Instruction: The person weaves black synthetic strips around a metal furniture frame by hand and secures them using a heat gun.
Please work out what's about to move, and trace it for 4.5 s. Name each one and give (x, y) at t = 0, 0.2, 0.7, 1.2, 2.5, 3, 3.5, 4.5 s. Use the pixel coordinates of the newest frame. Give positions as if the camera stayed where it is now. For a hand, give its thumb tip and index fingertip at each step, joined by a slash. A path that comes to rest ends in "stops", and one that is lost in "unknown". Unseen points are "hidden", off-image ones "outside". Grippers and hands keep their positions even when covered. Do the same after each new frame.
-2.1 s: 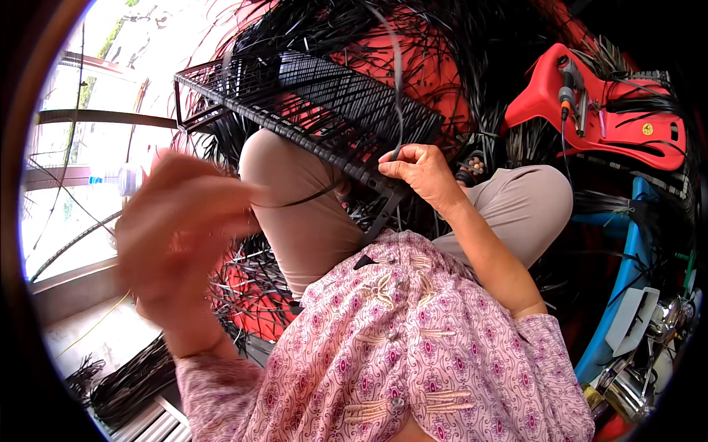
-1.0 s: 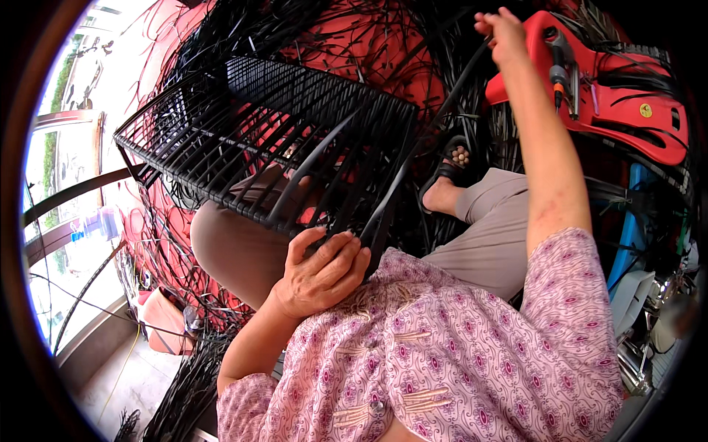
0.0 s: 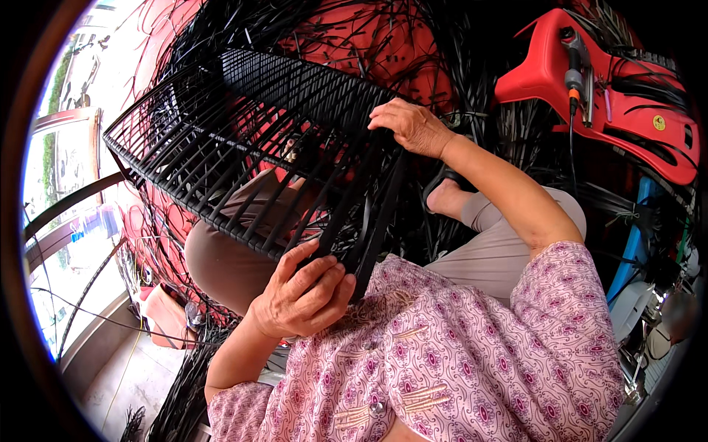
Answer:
black metal furniture frame with woven strips: (271, 160) (267, 160) (229, 161) (233, 139) (237, 130) (237, 121) (325, 17) (391, 40)
black synthetic weaving strip: hidden hidden hidden hidden hidden hidden (379, 178) (447, 145)
left hand: (341, 286)/(349, 282) (330, 284)/(334, 285) (159, 282)/(135, 273) (95, 250)/(72, 237) (68, 226)/(53, 199) unknown
right hand: (396, 129)/(376, 127) (390, 132)/(383, 133) (415, 109)/(410, 103) (406, 123)/(399, 116) (405, 116)/(394, 107) (394, 148)/(388, 144) (379, 165)/(373, 163) (441, 109)/(436, 115)

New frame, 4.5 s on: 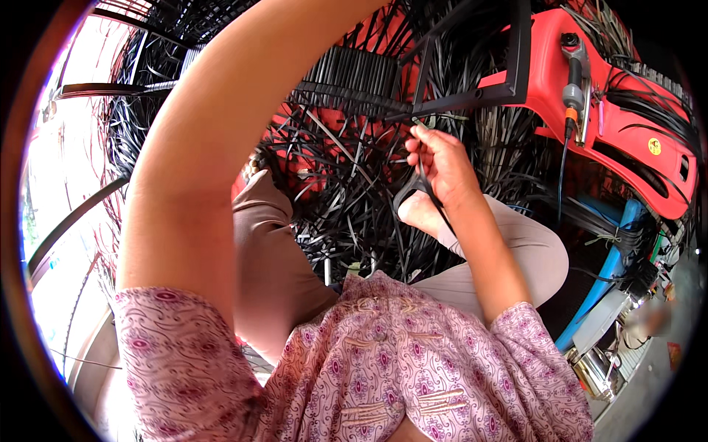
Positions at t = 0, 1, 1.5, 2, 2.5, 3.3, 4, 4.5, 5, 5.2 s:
black metal furniture frame with woven strips: (360, 55) (321, 54) (327, 42) (319, 48) (317, 52) (333, 28) (332, 26) (323, 48) (326, 54) (316, 48)
black synthetic weaving strip: (423, 171) (464, 126) (482, 66) (499, 25) (494, 21) (477, 34) (497, 54) (484, 29) (465, 45) (466, 52)
left hand: outside (425, 86)/(429, 82) (425, 76)/(414, 71) (439, 78)/(420, 74) (436, 82)/(418, 77) (430, 92)/(413, 86) (424, 104)/(414, 100) (428, 103)/(415, 100) (428, 105)/(418, 101) (422, 113)/(412, 106)
right hand: (417, 129)/(411, 134) (443, 83)/(432, 88) outside outside outside outside (571, 60)/(547, 52) (548, 54)/(530, 40) (508, 54)/(495, 39) (504, 66)/(490, 49)

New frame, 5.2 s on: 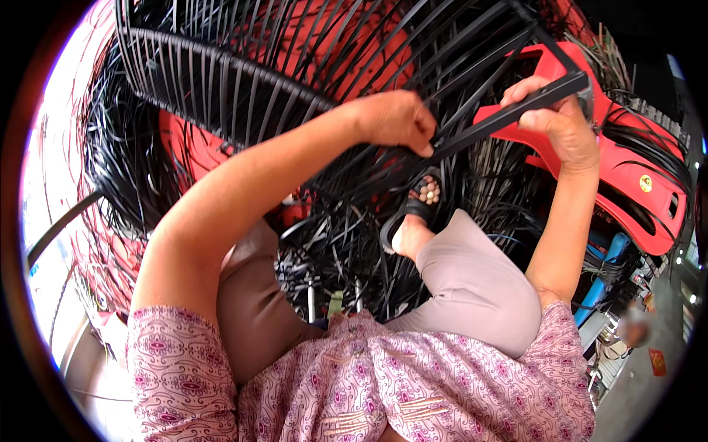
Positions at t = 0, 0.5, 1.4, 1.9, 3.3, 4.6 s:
black metal furniture frame with woven strips: (315, 72) (319, 57) (308, 61) (304, 57) (260, 61) (218, 63)
black synthetic weaving strip: (481, 91) (478, 112) (484, 111) (487, 113) (466, 131) (502, 109)
left hand: (427, 155)/(416, 146) (409, 178)/(404, 168) (404, 186)/(399, 176) (402, 191)/(398, 182) (401, 175)/(396, 176) (421, 171)/(422, 151)
right hand: (528, 120)/(514, 97) (521, 172)/(500, 137) (530, 62)/(525, 43) (530, 59)/(519, 40) (574, 188)/(621, 131) (482, 128)/(490, 136)

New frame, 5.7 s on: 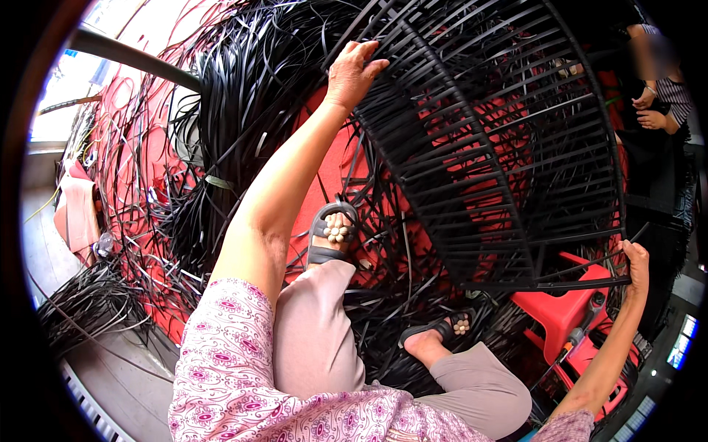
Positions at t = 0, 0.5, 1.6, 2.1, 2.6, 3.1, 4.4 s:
black metal furniture frame with woven strips: (481, 149) (483, 152) (486, 158) (489, 157) (491, 167) (494, 171) (498, 175)
left hand: (387, 63)/(377, 45) (383, 53)/(364, 52) (416, 96)/(393, 66) (415, 91)/(403, 77) (431, 116)/(419, 105) (453, 146)/(443, 118) (462, 174)/(449, 148)

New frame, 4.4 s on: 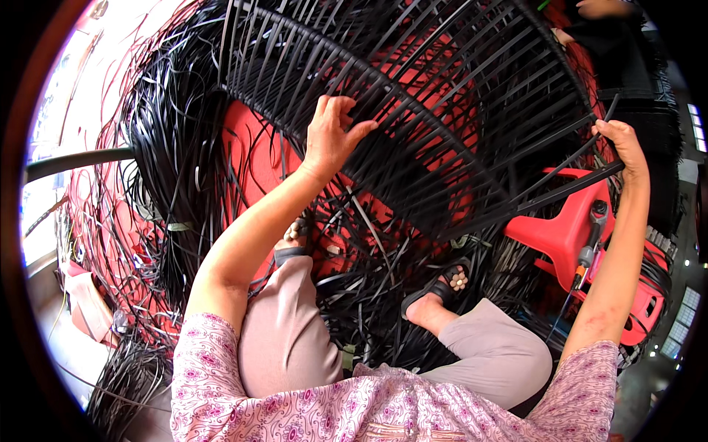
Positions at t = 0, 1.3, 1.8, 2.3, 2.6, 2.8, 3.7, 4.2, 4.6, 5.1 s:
black metal furniture frame with woven strips: (415, 110) (431, 99) (440, 107) (448, 118) (447, 120) (447, 120) (450, 124) (456, 127) (456, 126) (473, 118)
black synthetic weaving strip: (575, 157) (565, 151) (557, 155) (554, 157) (552, 158) (550, 159) (549, 161) (553, 167) (553, 166) (576, 171)
left hand: (374, 126)/(350, 106) (396, 145)/(396, 135) (421, 160)/(413, 153) (437, 176)/(432, 174) (448, 192)/(444, 181) (455, 201)/(445, 182) (456, 194)/(444, 181) (456, 194)/(444, 180) (459, 196)/(446, 178) (447, 207)/(440, 184)
right hand: (597, 124)/(596, 133) (592, 114)/(589, 124) (590, 114)/(589, 118) (593, 114)/(591, 119) (592, 112)/(590, 117) (592, 112)/(590, 117) (594, 112)/(592, 117) (606, 117)/(601, 122) (620, 128)/(614, 132) (613, 137)/(605, 145)

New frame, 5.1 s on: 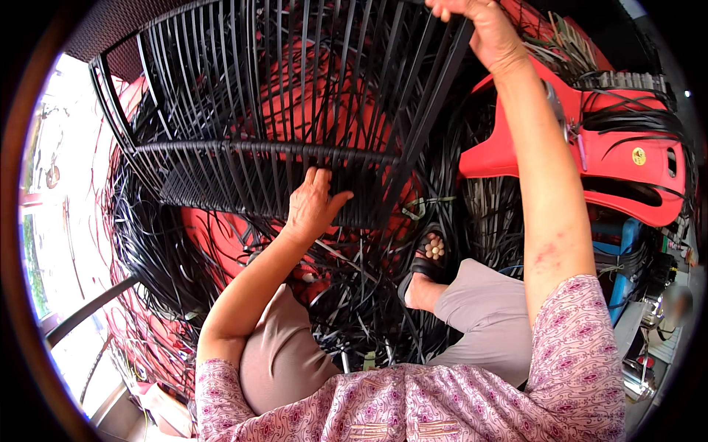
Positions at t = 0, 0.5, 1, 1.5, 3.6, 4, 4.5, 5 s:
black metal furniture frame with woven strips: (282, 122) (241, 174) (234, 268) (240, 258) (239, 256) (238, 247) (228, 272) (241, 325)
black synthetic weaving strip: (426, 77) (440, 100) (406, 217) (458, 333) (465, 250) (454, 233) (451, 255) (419, 346)
left hand: (349, 196)/(329, 181) (354, 147)/(345, 148) (426, 157)/(428, 177) (461, 210)/(449, 211) (448, 210)/(449, 223) (437, 206)/(447, 207) (437, 262)/(455, 250) (415, 372)/(418, 349)
right hand: (437, 7)/(439, 22) (427, 134)/(432, 141) (394, 280)/(415, 268) (438, 348)/(448, 339) (458, 299)/(451, 289) (452, 277)/(448, 268) (451, 255)/(457, 238) (428, 358)/(429, 339)

